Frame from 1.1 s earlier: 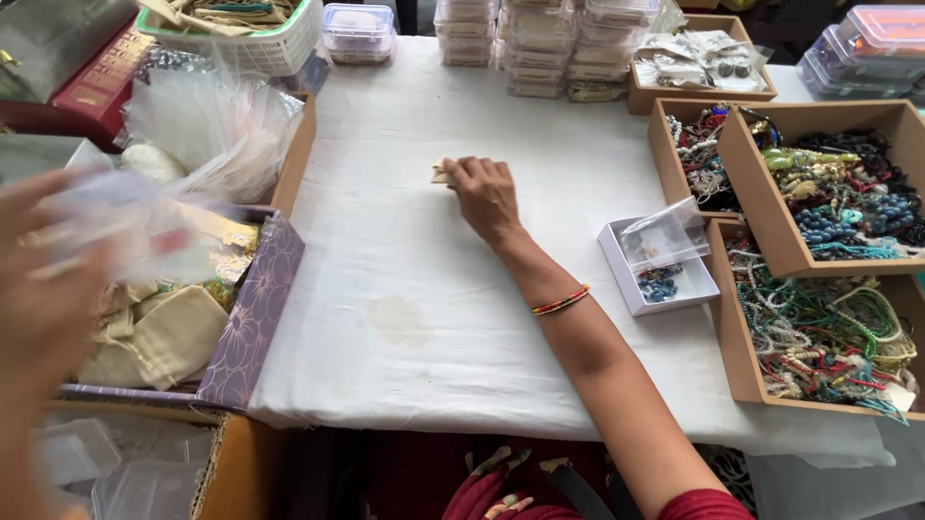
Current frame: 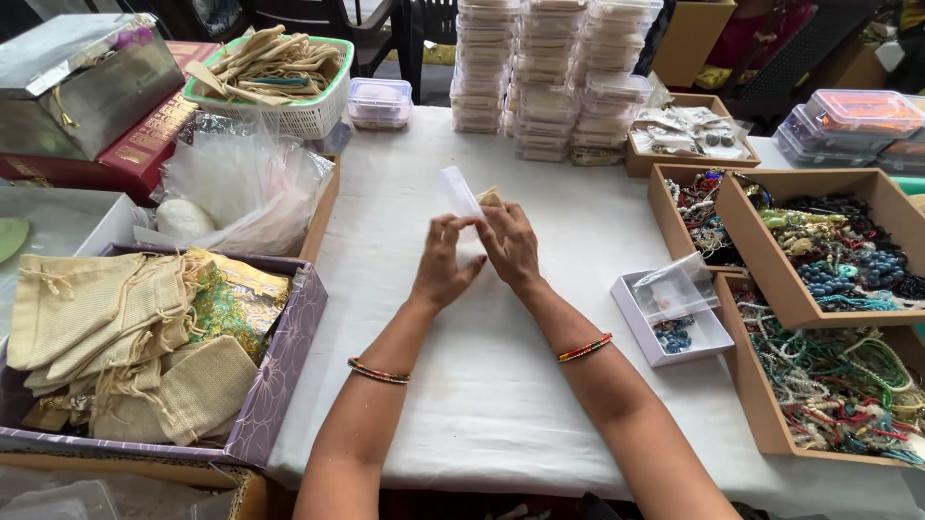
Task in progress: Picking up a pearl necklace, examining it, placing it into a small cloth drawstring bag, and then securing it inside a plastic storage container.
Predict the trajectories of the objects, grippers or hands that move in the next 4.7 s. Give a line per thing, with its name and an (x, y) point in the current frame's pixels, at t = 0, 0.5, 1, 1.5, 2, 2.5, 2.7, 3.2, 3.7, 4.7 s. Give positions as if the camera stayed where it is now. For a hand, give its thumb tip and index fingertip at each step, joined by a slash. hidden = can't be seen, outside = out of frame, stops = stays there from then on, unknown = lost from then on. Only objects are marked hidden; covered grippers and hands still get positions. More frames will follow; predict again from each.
small beige cloth pouch: (488, 199) (474, 213) (479, 208) (531, 182) (465, 264) stops
small clear plastic lidded container: (462, 195) (450, 239) (451, 233) (467, 248) (468, 266) (464, 258) stops
left hand: (484, 259)/(472, 219) (444, 238)/(424, 219) (439, 231)/(431, 208) (451, 283)/(437, 209) (447, 301)/(453, 223) (453, 293)/(452, 236) (451, 294)/(454, 241) (472, 284)/(454, 247) (471, 281)/(435, 209) (461, 286)/(455, 245)
right hand: (478, 221)/(481, 210) (469, 230)/(474, 219) (476, 225)/(481, 216) (530, 198)/(528, 178) (469, 250)/(460, 243) (467, 243)/(467, 243) (471, 244)/(466, 243) (485, 247)/(481, 255) (495, 214)/(506, 190) (481, 291)/(465, 248)

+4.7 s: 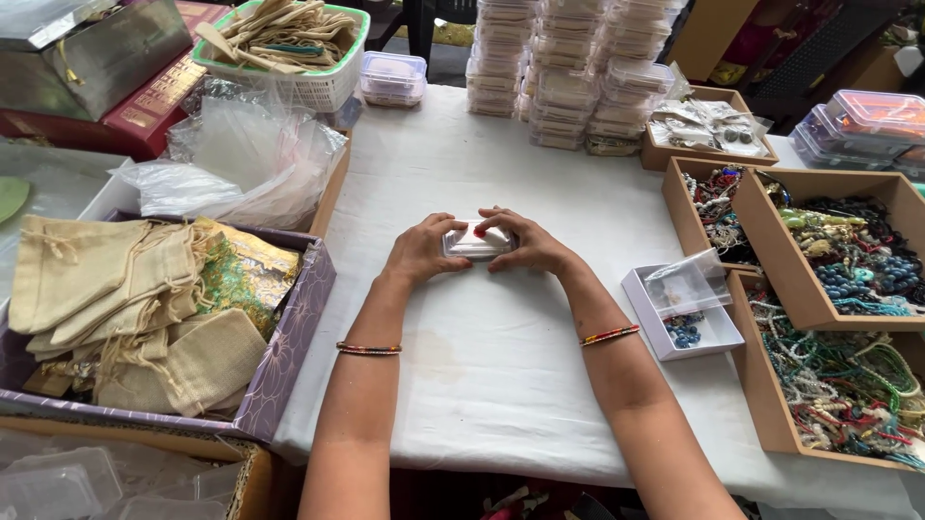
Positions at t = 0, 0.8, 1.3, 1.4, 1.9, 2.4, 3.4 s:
small beige cloth pouch: (476, 241) (479, 224) (472, 219) (472, 220) hidden hidden hidden
small clear plastic lidded container: (476, 241) (477, 226) (472, 219) (472, 220) (471, 218) (472, 217) (569, 82)
left hand: (470, 270)/(465, 227) (465, 227)/(454, 212) (457, 217)/(445, 187) (459, 223)/(455, 209) (459, 231)/(460, 199) (458, 228)/(462, 199) (467, 243)/(458, 243)
right hand: (490, 276)/(476, 232) (482, 239)/(481, 213) (486, 231)/(484, 196) (487, 232)/(489, 191) (487, 227)/(479, 200) (486, 227)/(478, 204) (587, 80)/(588, 73)

